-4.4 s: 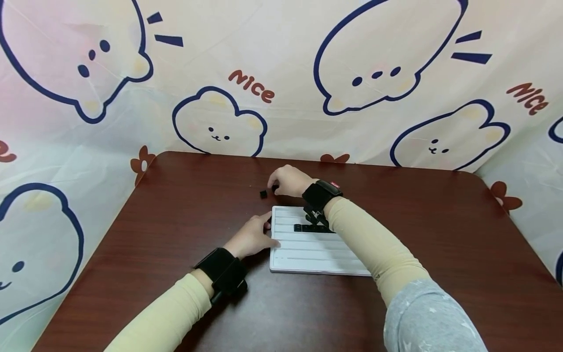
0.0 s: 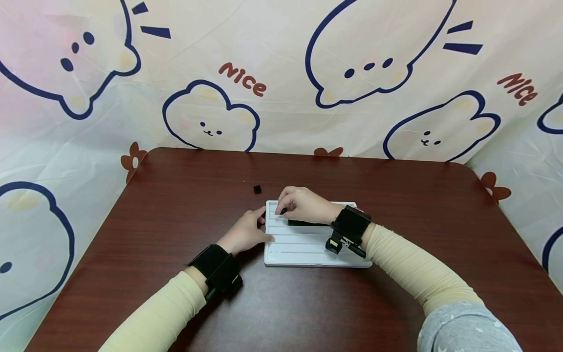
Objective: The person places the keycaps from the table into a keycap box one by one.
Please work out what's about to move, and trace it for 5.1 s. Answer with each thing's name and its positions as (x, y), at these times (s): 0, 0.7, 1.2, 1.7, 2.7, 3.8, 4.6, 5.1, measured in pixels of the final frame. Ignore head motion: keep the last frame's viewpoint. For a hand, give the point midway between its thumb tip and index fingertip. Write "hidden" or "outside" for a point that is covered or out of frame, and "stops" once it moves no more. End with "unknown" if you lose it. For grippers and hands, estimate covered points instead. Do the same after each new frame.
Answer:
right hand: (289, 216) (287, 221) (289, 223) (290, 223) (291, 222) (291, 219) (278, 193) (269, 187)

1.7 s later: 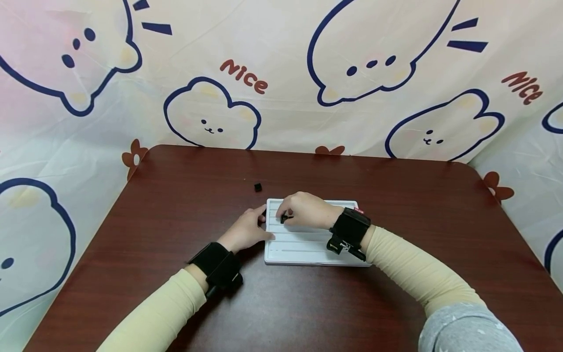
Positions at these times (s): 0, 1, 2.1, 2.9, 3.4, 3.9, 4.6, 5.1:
black keycap: (258, 187) (258, 187) (258, 187) (258, 187) (258, 187) (257, 187) (263, 189) (274, 191)
right hand: (290, 221) (292, 220) (292, 217) (279, 192) (270, 186) (263, 191) (270, 191) (282, 193)

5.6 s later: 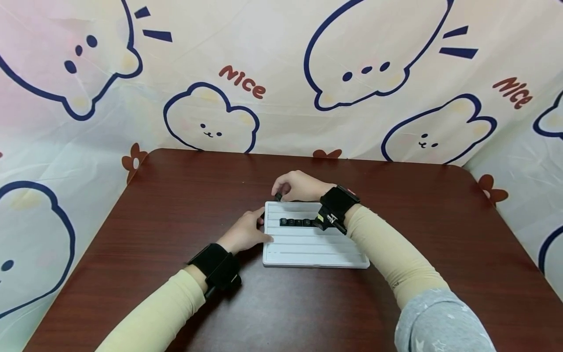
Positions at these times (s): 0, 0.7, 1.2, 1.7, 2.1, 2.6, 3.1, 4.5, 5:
black keycap: (278, 197) (279, 201) (277, 207) (275, 208) (275, 209) stops
right hand: (287, 198) (289, 203) (286, 210) (284, 210) (284, 212) (283, 213) (283, 214) (285, 213) (282, 217)

